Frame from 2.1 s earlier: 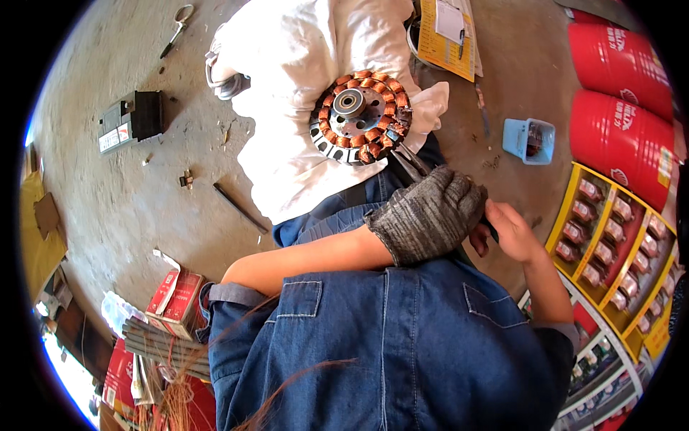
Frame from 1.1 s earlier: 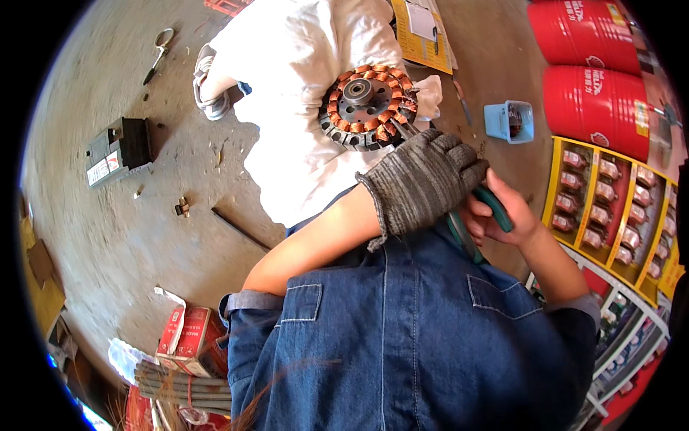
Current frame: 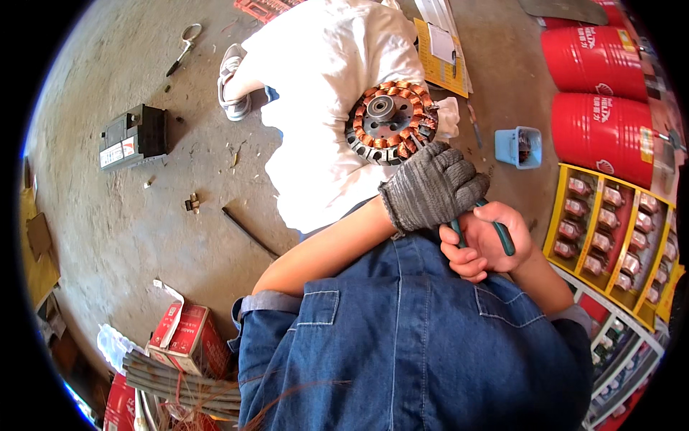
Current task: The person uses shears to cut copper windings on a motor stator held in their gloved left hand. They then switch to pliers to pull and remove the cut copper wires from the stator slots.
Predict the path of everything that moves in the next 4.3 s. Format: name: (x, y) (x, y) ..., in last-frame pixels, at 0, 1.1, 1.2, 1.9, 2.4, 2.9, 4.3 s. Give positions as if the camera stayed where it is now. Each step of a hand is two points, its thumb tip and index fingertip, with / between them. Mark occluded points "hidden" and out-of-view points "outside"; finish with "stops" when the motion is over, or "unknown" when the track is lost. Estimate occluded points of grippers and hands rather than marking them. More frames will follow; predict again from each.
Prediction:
left hand: (463, 202)/(480, 185) (482, 206)/(503, 178) (483, 207)/(503, 179) (483, 218)/(505, 197) (483, 225)/(505, 202) (478, 215)/(502, 196) (488, 196)/(501, 163)
right hand: (478, 204)/(457, 240) (497, 212)/(470, 221) (502, 204)/(492, 214) (493, 234)/(488, 228) (491, 243)/(487, 236) (485, 239)/(483, 230) (502, 204)/(469, 184)

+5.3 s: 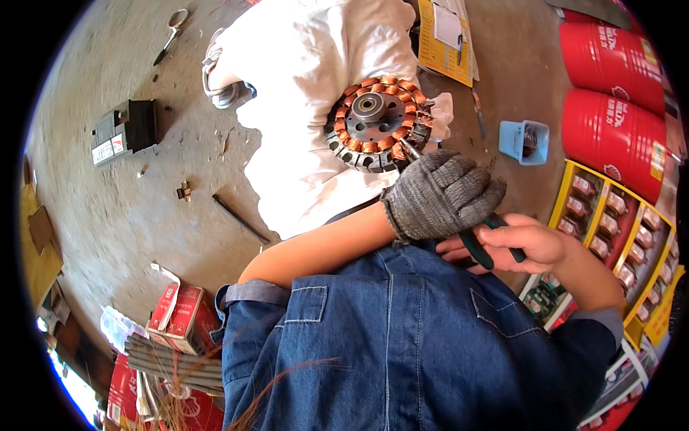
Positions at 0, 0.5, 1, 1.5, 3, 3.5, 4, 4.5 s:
green-handled long-nose pliers: (453, 199) (454, 199) (448, 200) (445, 209) (436, 210) (415, 235) (386, 236) (389, 221)
left hand: (472, 212)/(496, 186) (473, 214)/(502, 184) (469, 214)/(479, 186) (463, 222)/(453, 211) (451, 256)/(474, 236) (420, 246)/(456, 234) (374, 150)/(361, 92) (372, 132)/(362, 89)
right hand: (476, 231)/(444, 239) (482, 222)/(472, 242) (476, 220)/(461, 239) (478, 212)/(453, 236) (475, 252)/(443, 238) (445, 268)/(380, 255) (410, 248)/(383, 262) (384, 244)/(382, 257)

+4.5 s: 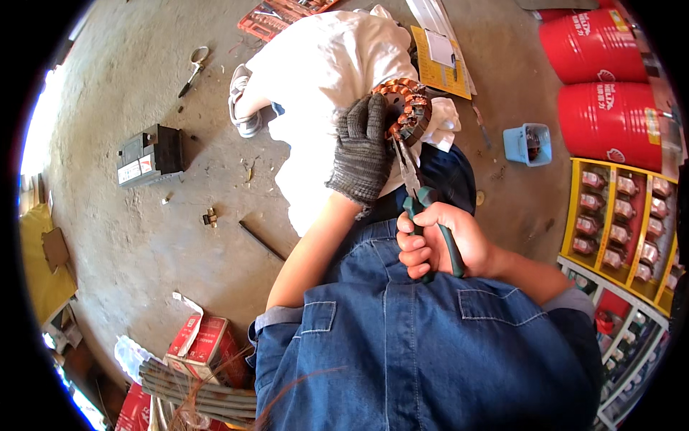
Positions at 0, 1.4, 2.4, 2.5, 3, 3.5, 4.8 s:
green-handled long-nose pliers: (417, 194) (435, 182) (470, 174) (466, 172) (465, 171) (463, 176) (472, 170)
left hand: (389, 135)/(377, 96) (396, 129)/(383, 95) (390, 134)/(387, 94) (390, 135)/(387, 94) (397, 140)/(389, 93) (407, 128)/(404, 106) (463, 187)/(477, 163)
right hand: (415, 216)/(414, 230) (459, 206)/(408, 224) (507, 197)/(451, 221) (502, 194)/(448, 221) (490, 195)/(449, 220) (490, 206)/(448, 226) (490, 172)/(462, 213)

